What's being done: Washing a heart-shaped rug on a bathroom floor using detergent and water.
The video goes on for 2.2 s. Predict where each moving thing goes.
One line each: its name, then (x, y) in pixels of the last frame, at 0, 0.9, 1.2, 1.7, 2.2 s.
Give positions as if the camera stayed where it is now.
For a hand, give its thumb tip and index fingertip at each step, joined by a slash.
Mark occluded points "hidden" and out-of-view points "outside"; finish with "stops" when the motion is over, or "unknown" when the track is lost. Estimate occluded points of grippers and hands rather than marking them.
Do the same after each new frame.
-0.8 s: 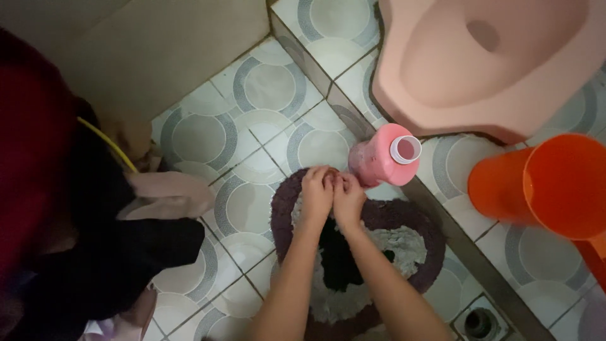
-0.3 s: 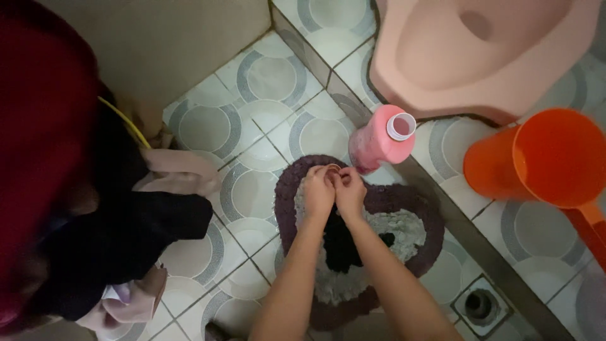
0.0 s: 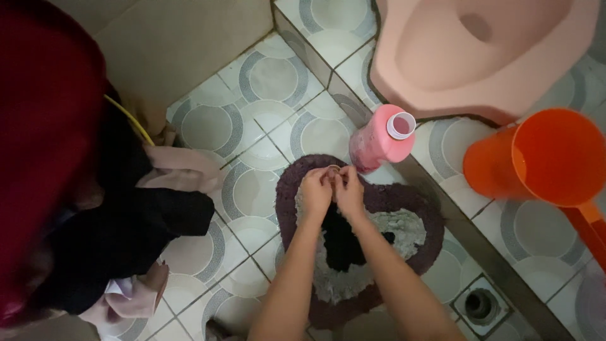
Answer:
small orange-gold bottle cap: (333, 171) (334, 205) (338, 219) (332, 213) (326, 204)
left hand: (327, 174)/(328, 168) (326, 205)/(326, 202) (321, 214)/(319, 213) (314, 239)/(302, 216) (314, 240)/(300, 215)
right hand: (337, 174)/(341, 172) (334, 210)/(332, 196) (339, 221)/(336, 205) (332, 215)/(333, 201) (324, 205)/(327, 192)

